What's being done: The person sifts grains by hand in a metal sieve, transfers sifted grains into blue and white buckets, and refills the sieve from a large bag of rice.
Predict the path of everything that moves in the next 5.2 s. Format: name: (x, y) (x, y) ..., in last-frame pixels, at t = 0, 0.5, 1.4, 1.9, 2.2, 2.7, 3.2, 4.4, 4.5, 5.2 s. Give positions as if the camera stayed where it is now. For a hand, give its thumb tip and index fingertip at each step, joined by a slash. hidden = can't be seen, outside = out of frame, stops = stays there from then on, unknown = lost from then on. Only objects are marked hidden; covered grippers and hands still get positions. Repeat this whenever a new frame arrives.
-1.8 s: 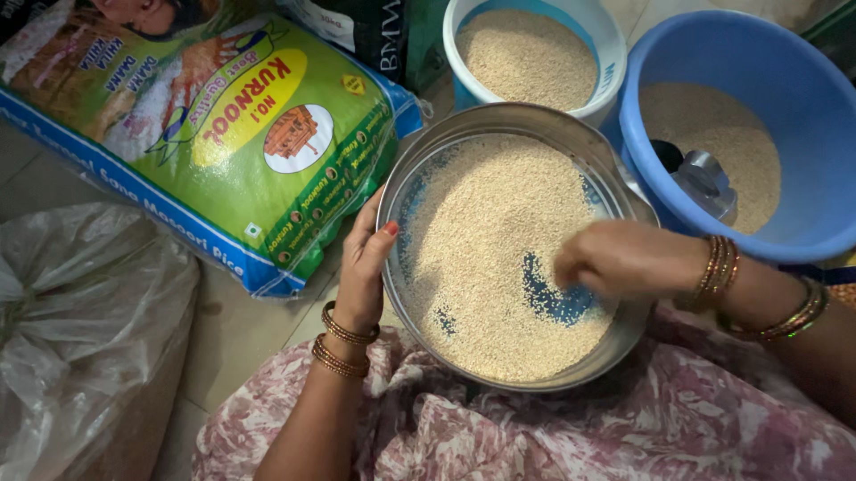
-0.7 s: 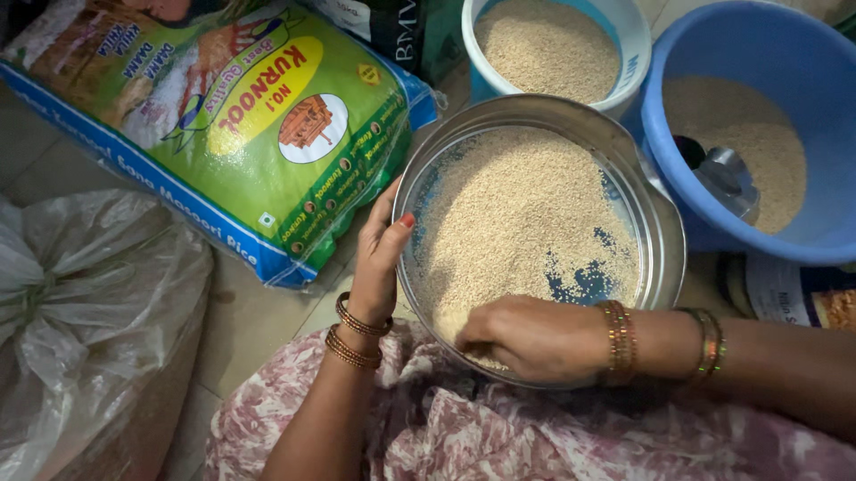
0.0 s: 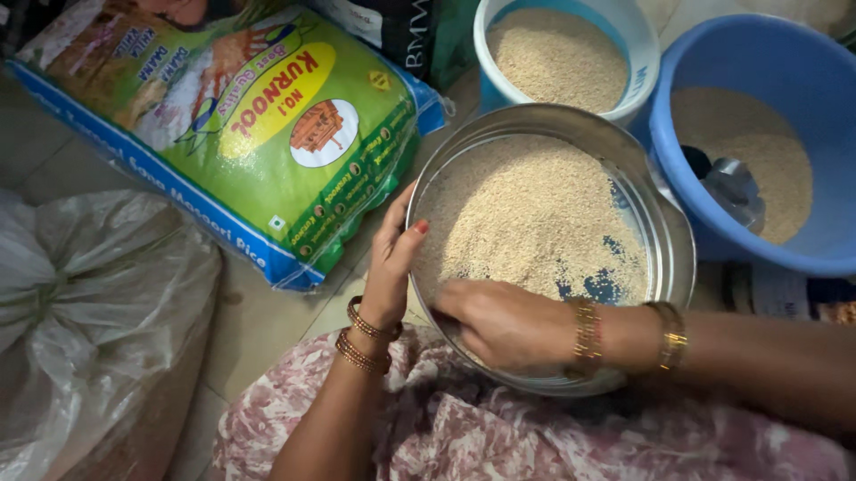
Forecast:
round metal sieve: (548, 250) (545, 252) (548, 254) (547, 251) (551, 254) (552, 253) (551, 248) (561, 263) stops
left hand: (421, 227)/(419, 184) (416, 227)/(407, 177) (414, 229)/(413, 183) (412, 226)/(414, 181) (418, 227)/(416, 182) (420, 230)/(417, 183) (416, 224)/(413, 181) (384, 294)/(361, 261) (422, 337)/(403, 302) (479, 366)/(476, 340)
right hand: (472, 326)/(447, 317) (561, 197)/(531, 173) (638, 278)/(628, 291) (594, 183)/(576, 153) (581, 194)/(569, 164) (562, 168)/(547, 130) (484, 248)/(448, 236) (698, 249)/(681, 231) (746, 260)/(715, 226) outside

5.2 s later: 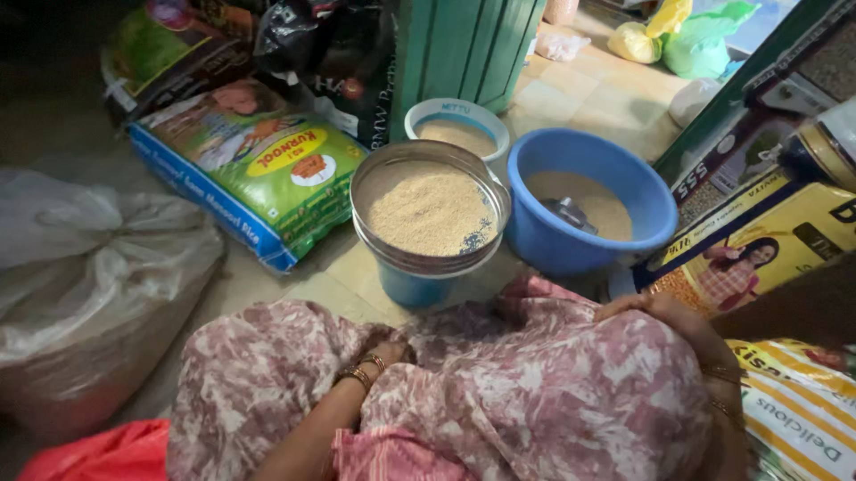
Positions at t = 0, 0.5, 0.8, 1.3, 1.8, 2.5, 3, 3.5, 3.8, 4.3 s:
round metal sieve: (429, 204) (429, 204) (429, 204) (429, 204) (429, 204) (449, 206) (436, 190) (427, 171) (471, 126) (477, 119)
left hand: (419, 356)/(419, 340) (423, 354)/(427, 343) (423, 353)/(419, 344) (433, 358)/(433, 353) (393, 277)/(386, 279) (386, 225)/(385, 210) (379, 230)/(366, 214) (352, 195)/(355, 192) (403, 150)/(404, 131) (402, 162)/(414, 149)
right hand: (682, 286)/(619, 289) (815, 423)/(725, 439) (748, 416)/(681, 434) (584, 296)/(564, 298) (555, 271)/(547, 272) (519, 216)/(526, 198) (512, 230)/(515, 210) (512, 197)/(519, 174) (546, 190)/(545, 184) (566, 170)/(550, 167)

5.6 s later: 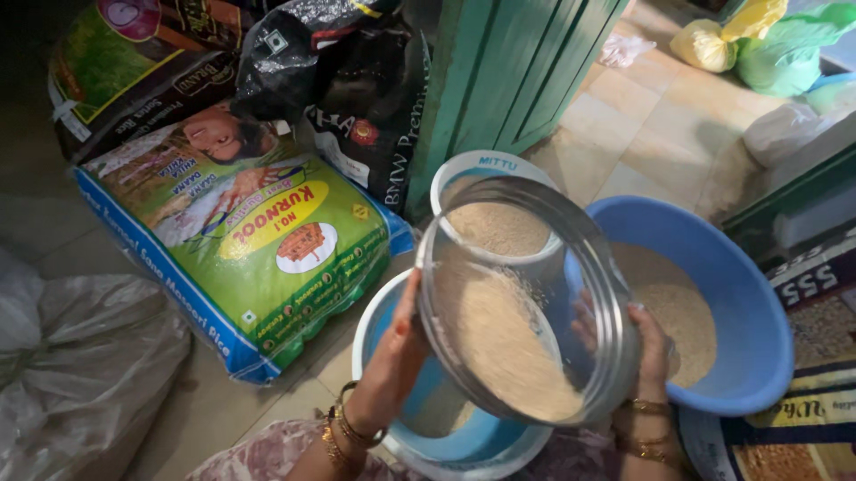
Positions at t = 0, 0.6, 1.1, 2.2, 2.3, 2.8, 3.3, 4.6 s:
round metal sieve: (527, 302) (535, 301) (498, 296) (429, 298) (463, 297) (469, 306) (470, 334) (463, 353)
left hand: (398, 332)/(421, 273) (414, 334)/(429, 281) (373, 315)/(395, 280) (297, 298)/(325, 280) (340, 312)/(359, 281) (357, 321)/(358, 292) (377, 332)/(365, 295) (373, 306)/(380, 289)
right hand: (631, 307)/(598, 289) (637, 304)/(608, 285) (617, 304)/(599, 284) (551, 339)/(556, 288) (585, 318)/(577, 287) (580, 329)/(583, 291) (575, 355)/(588, 325) (479, 350)/(465, 339)

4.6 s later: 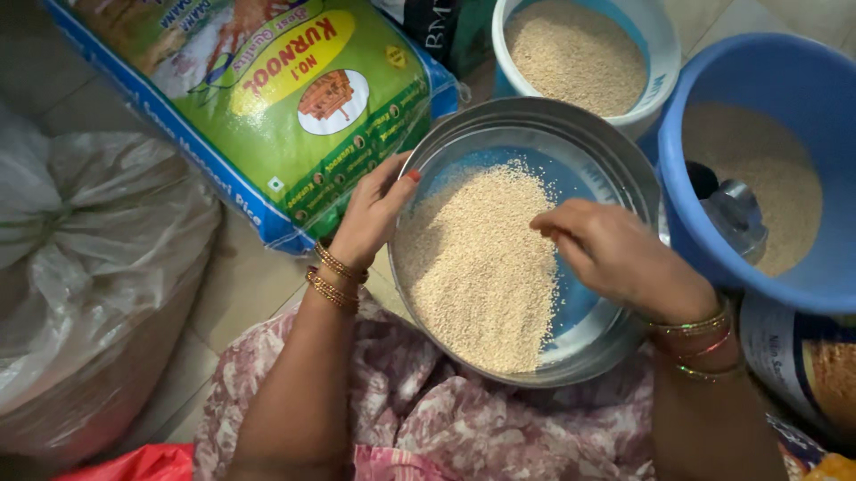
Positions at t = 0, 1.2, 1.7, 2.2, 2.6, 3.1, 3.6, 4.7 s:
round metal sieve: (527, 242) (507, 253) (512, 246) (506, 245) (505, 233) (505, 236) (508, 241) (510, 243)
left hand: (416, 177)/(423, 155) (382, 164)/(406, 172) (379, 163)/(401, 173) (382, 165)/(400, 164) (378, 155)/(399, 164) (377, 154)/(400, 170) (369, 154)/(399, 159) (369, 146)/(404, 142)
right hand: (548, 239)/(531, 225) (579, 251)/(568, 237) (597, 213)/(577, 202) (580, 258)/(570, 244) (590, 234)/(579, 225) (606, 204)/(581, 195) (691, 242)/(692, 181) (634, 294)/(622, 244)

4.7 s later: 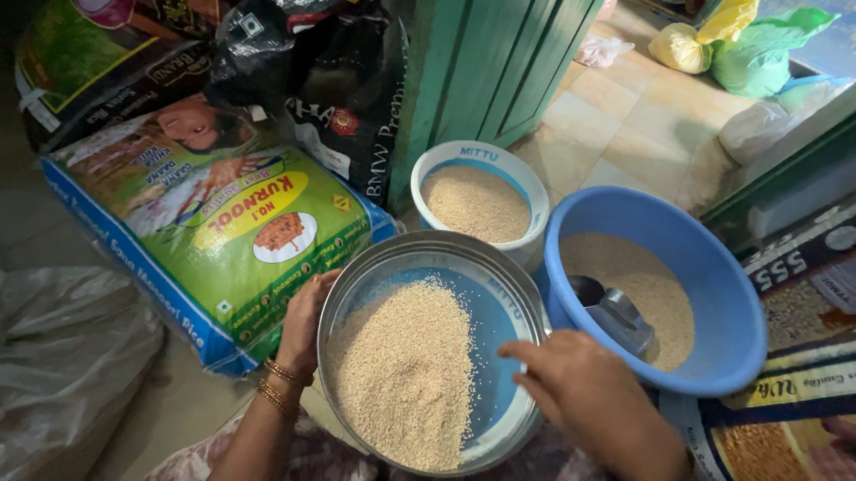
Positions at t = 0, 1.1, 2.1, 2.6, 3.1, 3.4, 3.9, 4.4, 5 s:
round metal sieve: (435, 353) (449, 351) (464, 338) (484, 319) (481, 310) (488, 303) (462, 337) (470, 322) (468, 324)
left hand: (314, 276)/(345, 273) (311, 286)/(346, 272) (328, 303)/(363, 285) (324, 299)/(361, 281) (326, 302)/(363, 287) (321, 302)/(357, 283) (329, 301)/(371, 286) stops
right hand: (518, 379)/(504, 340) (545, 313)/(538, 273) (580, 332)/(562, 308) (596, 320)/(564, 307) (586, 322)/(570, 299) (595, 325)/(571, 310) (577, 324)/(552, 309) (585, 323)/(558, 307) (579, 324)/(557, 313)

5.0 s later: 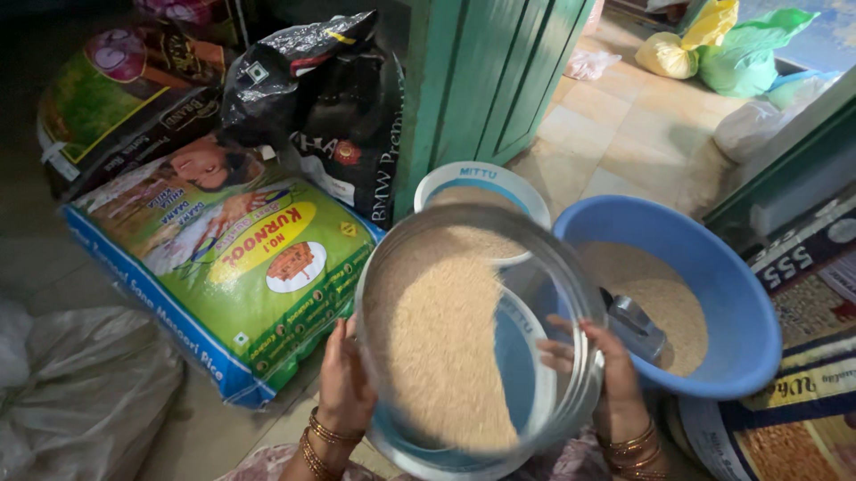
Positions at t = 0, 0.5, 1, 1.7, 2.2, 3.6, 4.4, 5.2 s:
round metal sieve: (480, 331) (476, 342) (487, 328) (474, 340) (486, 329) (505, 302) (510, 297) (496, 313)
right hand: (589, 324)/(567, 316) (590, 323)/(567, 310) (601, 321)/(582, 309) (585, 326)/(556, 319) (600, 322)/(576, 310) (611, 320)/(588, 310) (617, 321)/(601, 314) (611, 318)/(586, 306)

